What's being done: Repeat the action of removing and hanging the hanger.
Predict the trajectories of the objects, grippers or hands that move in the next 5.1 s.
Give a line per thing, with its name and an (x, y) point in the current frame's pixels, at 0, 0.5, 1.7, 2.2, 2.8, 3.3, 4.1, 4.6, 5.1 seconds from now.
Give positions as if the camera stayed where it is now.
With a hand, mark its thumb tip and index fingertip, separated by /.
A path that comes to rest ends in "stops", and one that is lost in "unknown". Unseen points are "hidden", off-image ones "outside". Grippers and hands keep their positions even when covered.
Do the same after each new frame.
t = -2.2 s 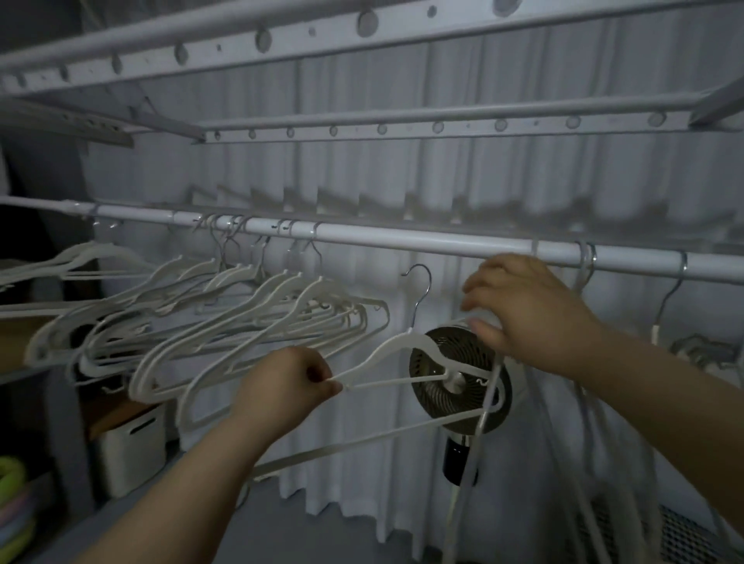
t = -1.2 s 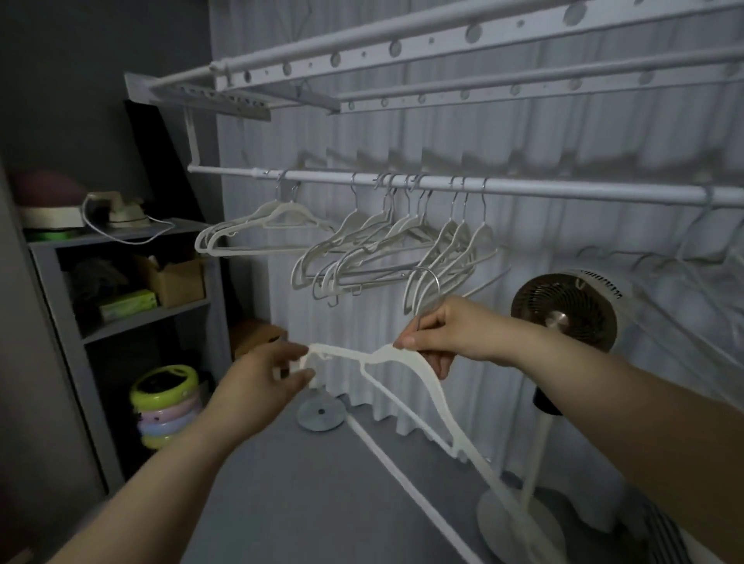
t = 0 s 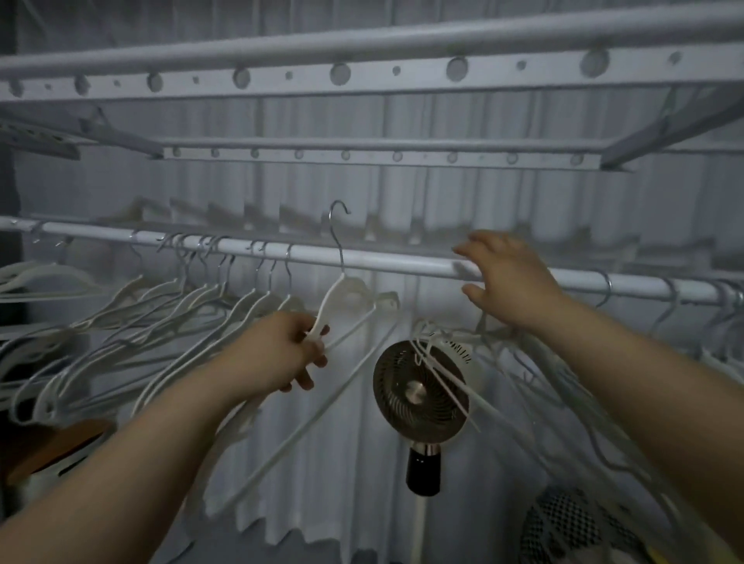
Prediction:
white plastic hanger: (323, 372) (375, 349) (367, 376) (387, 384) (392, 380) (369, 366) (387, 383) (438, 375) (425, 406)
white plastic hanger: (256, 337) (256, 337) (273, 365) (298, 358) (368, 371) (349, 361) (381, 382) (422, 375) (399, 408)
white plastic hanger: hidden hidden (250, 345) (250, 345) (250, 345) (250, 345) (255, 343) (320, 345) (229, 384)
left hand: (323, 333)/(334, 329) (369, 325)/(373, 325) (251, 378)/(263, 361) (269, 362)/(283, 350) (333, 380)/(352, 381) (209, 332)/(200, 313) (197, 329)/(191, 351) (277, 328)/(274, 345) (160, 378)/(157, 399)
right hand: (457, 282)/(449, 240) (455, 287)/(451, 247) (382, 264)/(371, 240) (402, 267)/(384, 241) (386, 268)/(380, 238) (375, 273)/(374, 246) (400, 271)/(398, 248) (415, 276)/(406, 246) (310, 318)/(313, 293)

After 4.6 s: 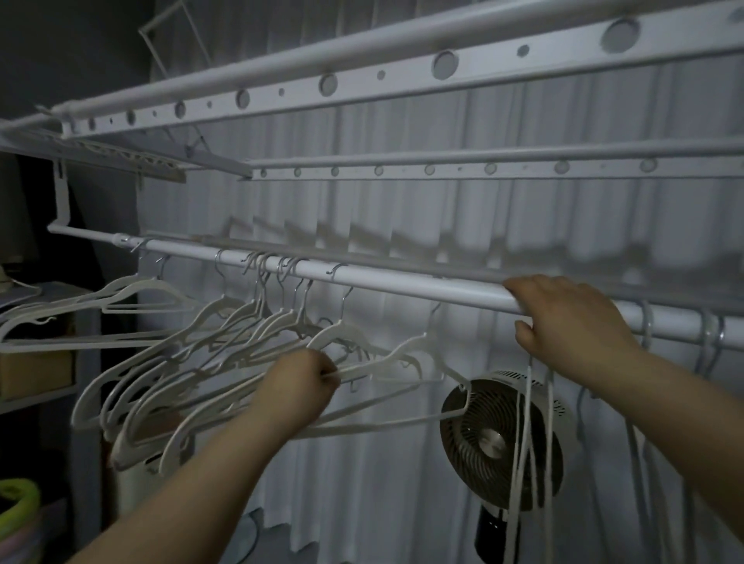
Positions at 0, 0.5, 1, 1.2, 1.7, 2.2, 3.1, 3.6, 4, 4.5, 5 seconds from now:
white plastic hanger: (546, 465) (531, 521) (531, 521) (531, 521) (531, 521) (531, 521) hidden hidden hidden hidden hidden
white plastic hanger: (521, 459) (491, 516) (491, 516) (491, 516) (491, 516) (491, 516) hidden hidden hidden hidden hidden
white plastic hanger: (384, 390) (276, 432) outside outside outside outside (353, 414) (375, 420) (389, 432) (410, 432) (404, 429)
white plastic hanger: (302, 372) (302, 372) (302, 372) (302, 372) (302, 372) (302, 372) (302, 372) (302, 372) (295, 377) (307, 372) (362, 400)
left hand: (335, 363)/(332, 383) (205, 417)/(201, 439) outside outside outside outside (358, 377)/(373, 362) (357, 352)/(361, 342) (281, 358)/(285, 329) (269, 359)/(277, 365) (324, 386)/(332, 389)
right hand: (506, 313)/(495, 274) (373, 359)/(378, 327) (5, 505)/outside outside outside (139, 547)/(149, 559) (457, 324)/(460, 272) (422, 301)/(435, 256) (408, 306)/(419, 264) (428, 306)/(428, 264) (429, 333)/(439, 305)

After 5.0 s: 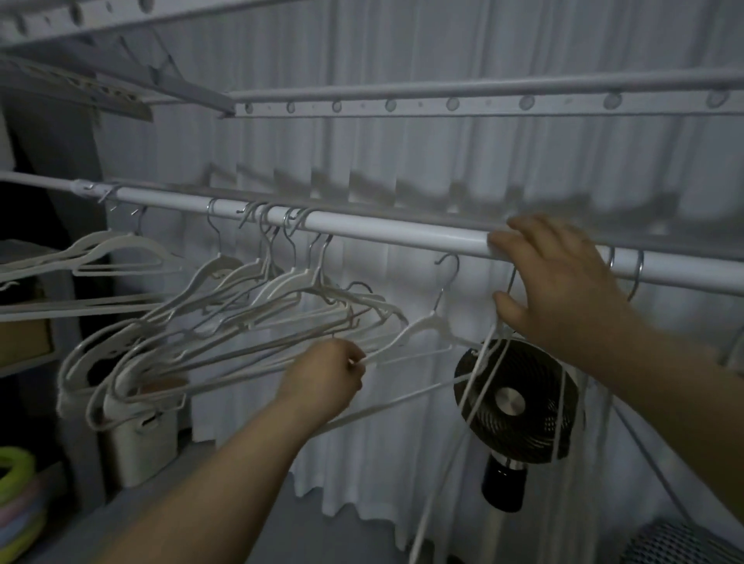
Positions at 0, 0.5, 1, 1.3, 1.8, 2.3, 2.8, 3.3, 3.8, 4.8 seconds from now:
white plastic hanger: (471, 413) (502, 533) (502, 533) (502, 533) (502, 533) hidden hidden hidden hidden hidden
white plastic hanger: (401, 374) (235, 476) outside hidden outside (268, 413) (357, 370) (373, 390) (343, 377) (426, 396)
left hand: (359, 361)/(365, 363) (104, 485)/(106, 510) outside unknown
right hand: (495, 300)/(497, 266) (297, 408)/(275, 328) outside outside (148, 498)/outside (463, 281)/(471, 225) (502, 278)/(494, 226) (480, 275)/(488, 226) (394, 259)/(397, 203) (438, 256)/(443, 219)

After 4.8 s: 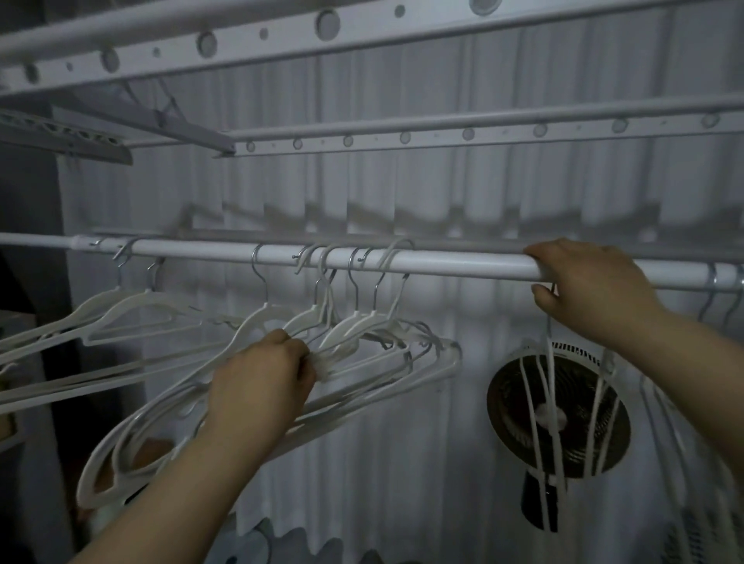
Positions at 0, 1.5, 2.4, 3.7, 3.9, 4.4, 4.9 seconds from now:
white plastic hanger: (549, 430) hidden outside hidden hidden hidden hidden
gray wire hanger: (349, 378) outside outside (446, 419) (453, 420) (460, 416) (526, 417)
white plastic hanger: hidden hidden (337, 384) (337, 384) (337, 384) (347, 383) (353, 391)
left hand: (298, 382)/(292, 394) outside unknown
right hand: (529, 284)/(523, 246) (223, 499)/(235, 530) outside (557, 308)/(543, 271) (537, 284)/(525, 239) (462, 273)/(459, 234) (491, 272)/(485, 242)

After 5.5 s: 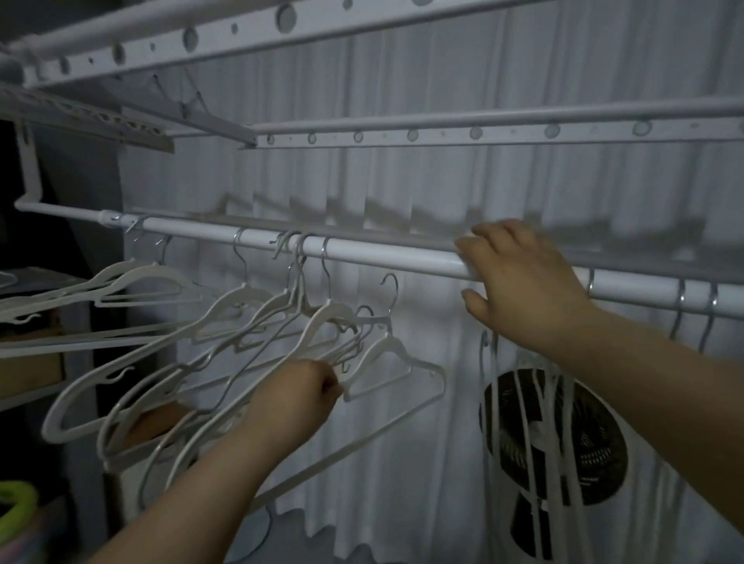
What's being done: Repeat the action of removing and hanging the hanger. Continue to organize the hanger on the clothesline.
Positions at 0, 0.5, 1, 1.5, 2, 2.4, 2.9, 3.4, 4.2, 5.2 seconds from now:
white plastic hanger: (360, 407) (281, 496) outside hidden outside (282, 472) (360, 404) (353, 405) (344, 417) hidden
white plastic hanger: (296, 366) (296, 366) (296, 366) (296, 366) (296, 366) (296, 366) (296, 366) (296, 366) (296, 366) (409, 402)
gray wire hanger: hidden hidden hidden hidden hidden hidden (243, 382) (243, 382) (256, 386) (311, 370)
left hand: (343, 369)/(338, 378) (170, 480)/(188, 463) unknown
right hand: (464, 284)/(459, 245) (288, 421)/(282, 381) unknown

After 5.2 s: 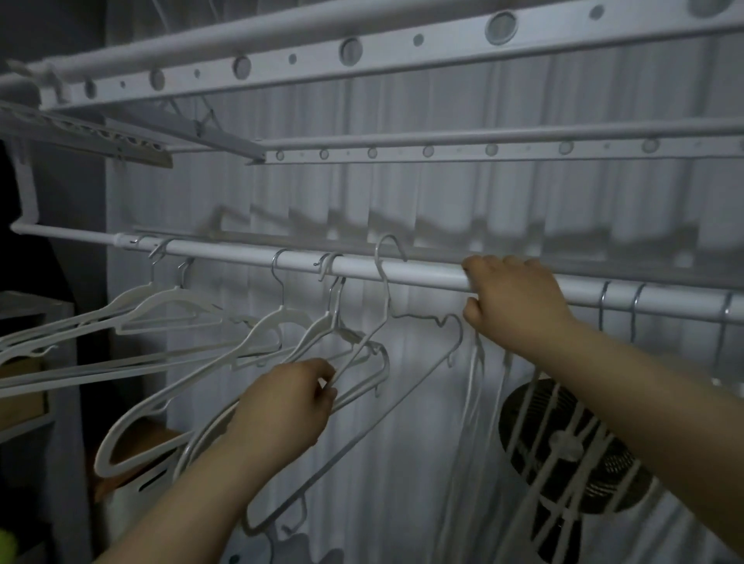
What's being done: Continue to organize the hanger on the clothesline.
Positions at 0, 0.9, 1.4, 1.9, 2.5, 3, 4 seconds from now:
white plastic hanger: (471, 424) (483, 447) (490, 461) (472, 464) (483, 446) (472, 455) hidden
gray wire hanger: (360, 395) (387, 405) (415, 422) (450, 436) (448, 443) (455, 450) hidden
gray wire hanger: (305, 378) (305, 378) (305, 378) (305, 378) (305, 378) (310, 385) (379, 388)
left hand: (334, 372)/(338, 366) (354, 403)/(363, 388) (387, 414)/(390, 393) (418, 420)/(425, 401) (329, 370)/(312, 332) (277, 404)/(259, 389) (334, 367)/(322, 383)
right hand: (462, 292)/(461, 262) (500, 297)/(493, 261) (491, 294)/(483, 235) (500, 296)/(496, 230) (443, 293)/(441, 254) (467, 291)/(458, 257) (486, 290)/(476, 254)

